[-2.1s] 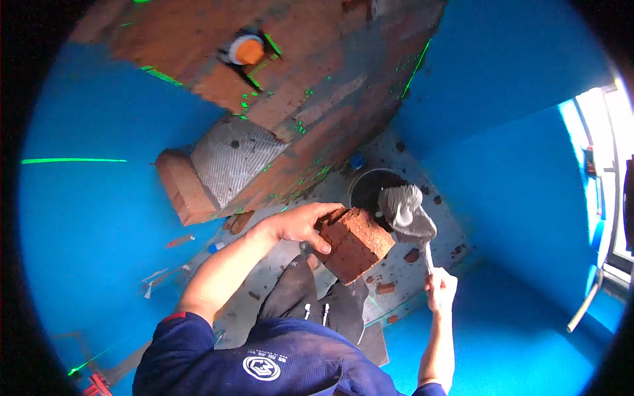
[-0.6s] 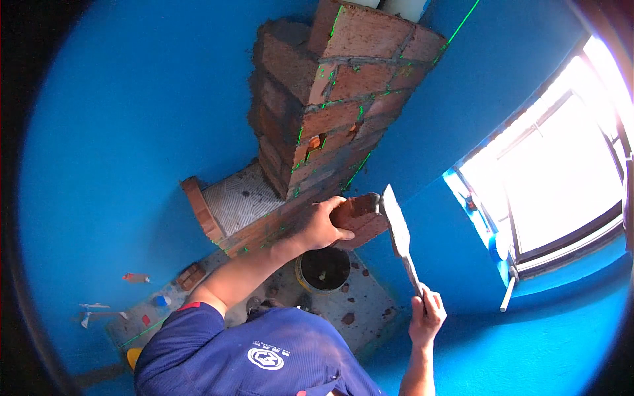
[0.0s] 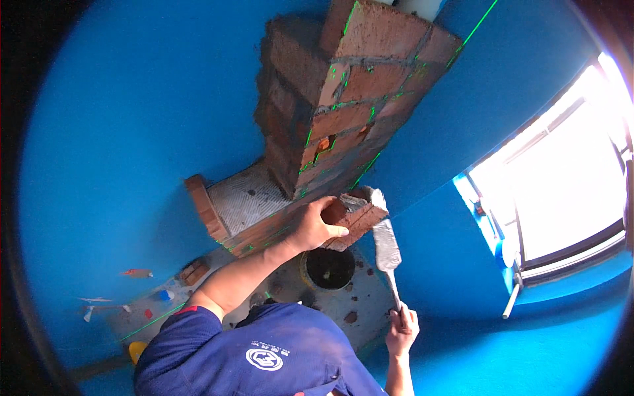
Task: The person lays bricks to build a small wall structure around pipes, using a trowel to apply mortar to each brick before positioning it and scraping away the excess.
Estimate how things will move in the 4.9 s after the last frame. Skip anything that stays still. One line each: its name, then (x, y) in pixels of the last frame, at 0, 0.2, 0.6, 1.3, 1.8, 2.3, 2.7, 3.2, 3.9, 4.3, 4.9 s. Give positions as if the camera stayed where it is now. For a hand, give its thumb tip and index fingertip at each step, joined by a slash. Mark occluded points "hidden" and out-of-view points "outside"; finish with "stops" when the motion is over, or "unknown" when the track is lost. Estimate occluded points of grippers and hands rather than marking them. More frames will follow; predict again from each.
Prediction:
red clay brick: (354, 221) (342, 218) (300, 253) (276, 282) (290, 273) (305, 258) (316, 259) (328, 231) (300, 208) (229, 75) outside
metal bricklaying trowel: (387, 252) (392, 274) (334, 275) (313, 271) (332, 261) (339, 272) (351, 268) (369, 254) (371, 254) (378, 239) (375, 258)
left hand: (346, 231)/(342, 207) (331, 232)/(326, 208) (296, 266)/(286, 248) (276, 291)/(266, 278) (284, 281)/(277, 262) (295, 265)/(309, 245) (301, 257)/(317, 238) (309, 242)/(320, 213) (287, 228)/(281, 190) (177, 91)/(229, 17) outside
right hand: (395, 313)/(399, 305) (388, 315)/(388, 313) (341, 291)/(343, 301) (310, 274)/(311, 280) (334, 287)/(332, 294) (382, 302)/(382, 302) (391, 308)/(401, 306) (381, 299)/(385, 292) (379, 301)/(382, 295) (385, 289)/(386, 285) (347, 309)/(351, 307)

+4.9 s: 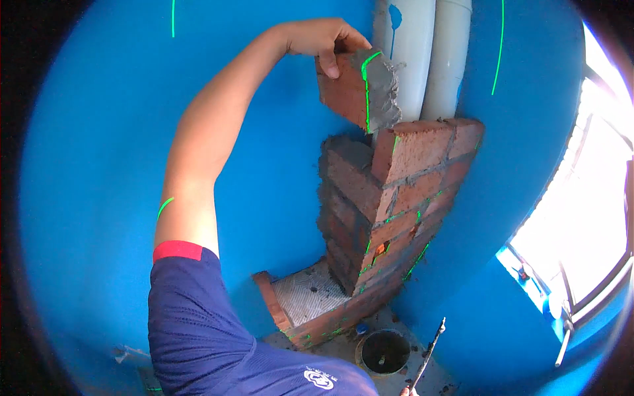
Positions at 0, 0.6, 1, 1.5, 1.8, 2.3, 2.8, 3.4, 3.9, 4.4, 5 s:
red clay brick: (355, 90) (358, 96) (358, 105) (353, 122) (356, 129) (356, 134) stops
metal bricklaying trowel: (434, 344) (439, 351) (435, 346) (432, 344) (433, 342) (431, 339) (444, 324) (449, 301) (492, 239) (423, 75) (372, 86)
left hand: (331, 84)/(370, 60) (340, 88)/(370, 65) (342, 97)/(372, 77) (343, 113)/(371, 92) (343, 117)/(371, 98) (343, 123)/(372, 106) (345, 125)/(373, 107) (346, 127)/(374, 107) (344, 116)/(373, 100) (346, 101)/(333, 113) (352, 103)/(346, 114)
right hand: (406, 390)/(409, 388) outside/(408, 395) (406, 391)/(410, 390) (405, 388)/(409, 388) (408, 386)/(411, 386) (408, 382)/(412, 383) (425, 373)/(426, 372) (437, 356)/(437, 352) (486, 314)/(485, 309) (522, 151)/(512, 133) (439, 128)/(435, 120)

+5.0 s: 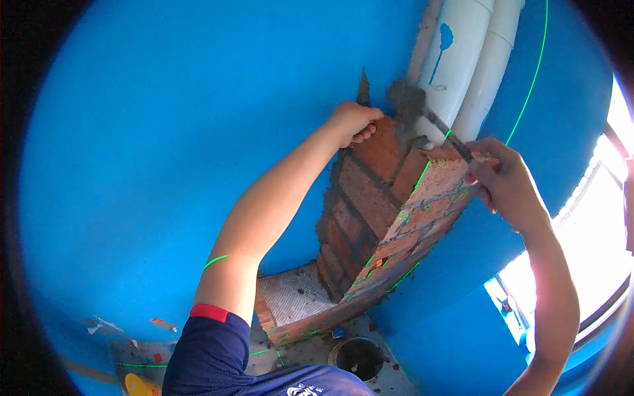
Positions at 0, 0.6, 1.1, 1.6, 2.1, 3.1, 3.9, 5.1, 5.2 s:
metal bricklaying trowel: (416, 105) (419, 88) (406, 110) (429, 82) (458, 136) (481, 189) (412, 228) (418, 206) (435, 184)
left hand: (383, 114)/(374, 124) (386, 115)/(378, 123) (386, 116)/(378, 124) (383, 113)/(374, 124) (313, 219)/(308, 232) (281, 261)/(279, 272) (279, 277)/(277, 286) (275, 295)/(273, 303) (280, 297)/(278, 305)
right hand: (473, 163)/(469, 153) (483, 154)/(476, 145) (477, 156)/(470, 146) (507, 160)/(501, 141) (532, 217)/(527, 211) (467, 293)/(464, 298) (422, 299)/(432, 286) (422, 284)/(430, 268) (435, 270)/(445, 257)

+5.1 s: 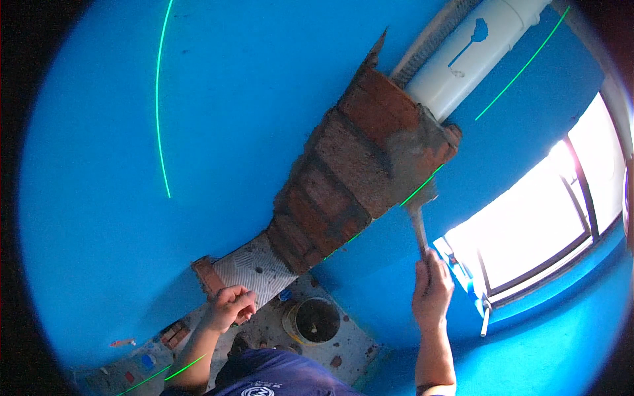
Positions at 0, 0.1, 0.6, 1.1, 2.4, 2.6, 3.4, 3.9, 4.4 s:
metal bricklaying trowel: (413, 186) (432, 166) (365, 201) (366, 131) (366, 234) (407, 212) (367, 247) (366, 230) (388, 202)
left hand: (252, 295)/(251, 304) (257, 295)/(256, 304) (259, 300)/(257, 309) (255, 302)/(254, 311) (258, 304)/(257, 312) (268, 304)/(266, 313) (274, 308)/(271, 320) (295, 315)/(293, 326) (321, 339)/(319, 349)
right hand: (423, 264)/(428, 249) (435, 251)/(441, 238) (385, 272)/(389, 262) (424, 200)/(426, 198) (403, 296)/(404, 289) (424, 282)/(426, 276) (380, 301)/(375, 298) (373, 284)/(369, 278) (389, 264)/(385, 259)

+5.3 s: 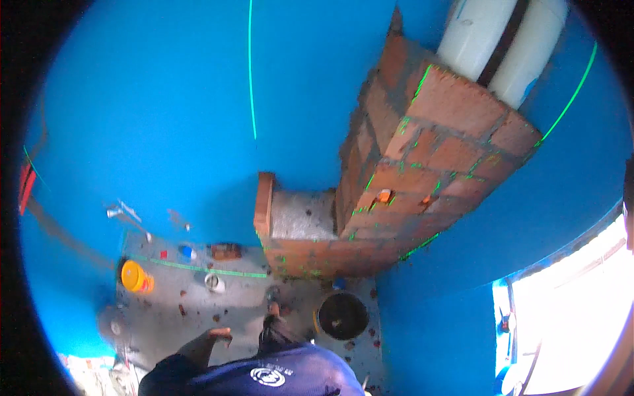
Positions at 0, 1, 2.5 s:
left hand: (235, 337)/(235, 341) (343, 264)/(333, 232) (402, 163)/(381, 107)

